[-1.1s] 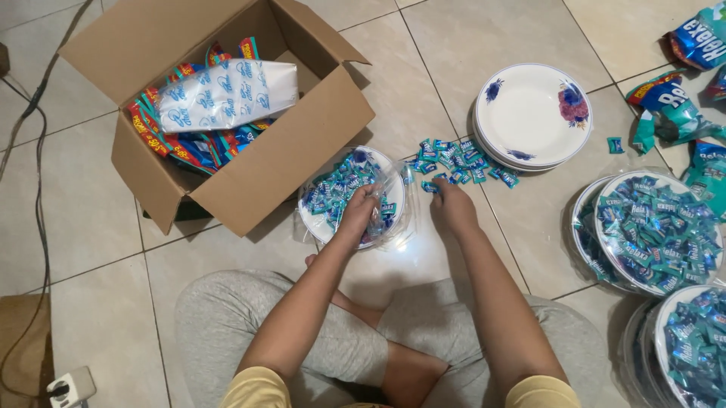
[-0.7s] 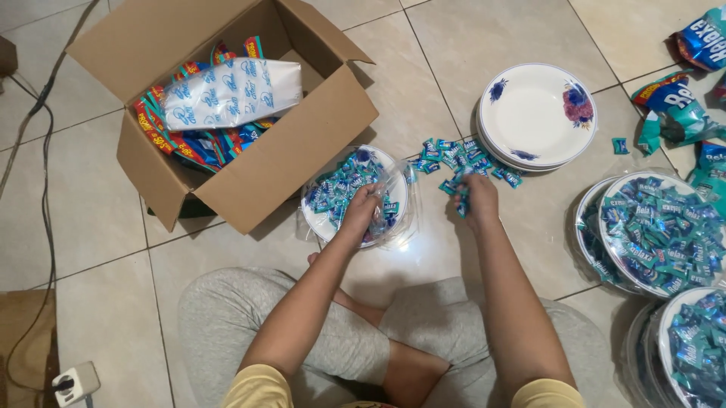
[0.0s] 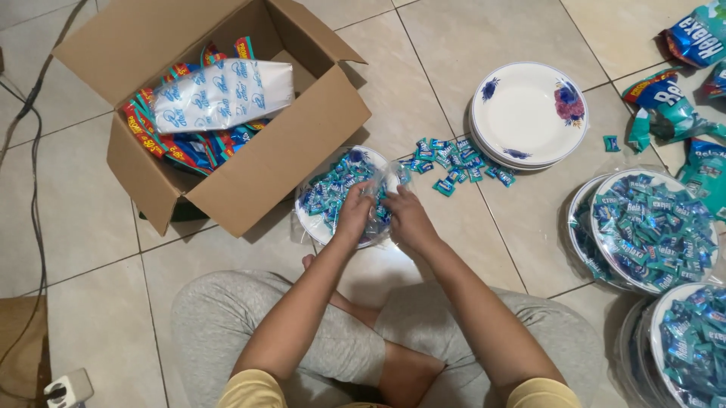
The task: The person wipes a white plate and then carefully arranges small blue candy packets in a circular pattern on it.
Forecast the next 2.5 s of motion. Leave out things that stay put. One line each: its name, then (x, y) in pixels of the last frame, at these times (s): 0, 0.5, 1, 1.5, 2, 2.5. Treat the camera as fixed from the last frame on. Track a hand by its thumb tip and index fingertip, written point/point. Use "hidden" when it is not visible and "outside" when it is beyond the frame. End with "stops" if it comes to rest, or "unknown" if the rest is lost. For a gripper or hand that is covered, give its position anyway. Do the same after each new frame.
handful of blue candy packets: (459, 169) (448, 162) (448, 188) (463, 192) (454, 201) (446, 201)
right hand: (394, 211)/(379, 202) (429, 178)/(425, 177) (442, 203)/(442, 194) (477, 188)/(475, 179) (468, 191)/(477, 187) (442, 202)/(446, 196)

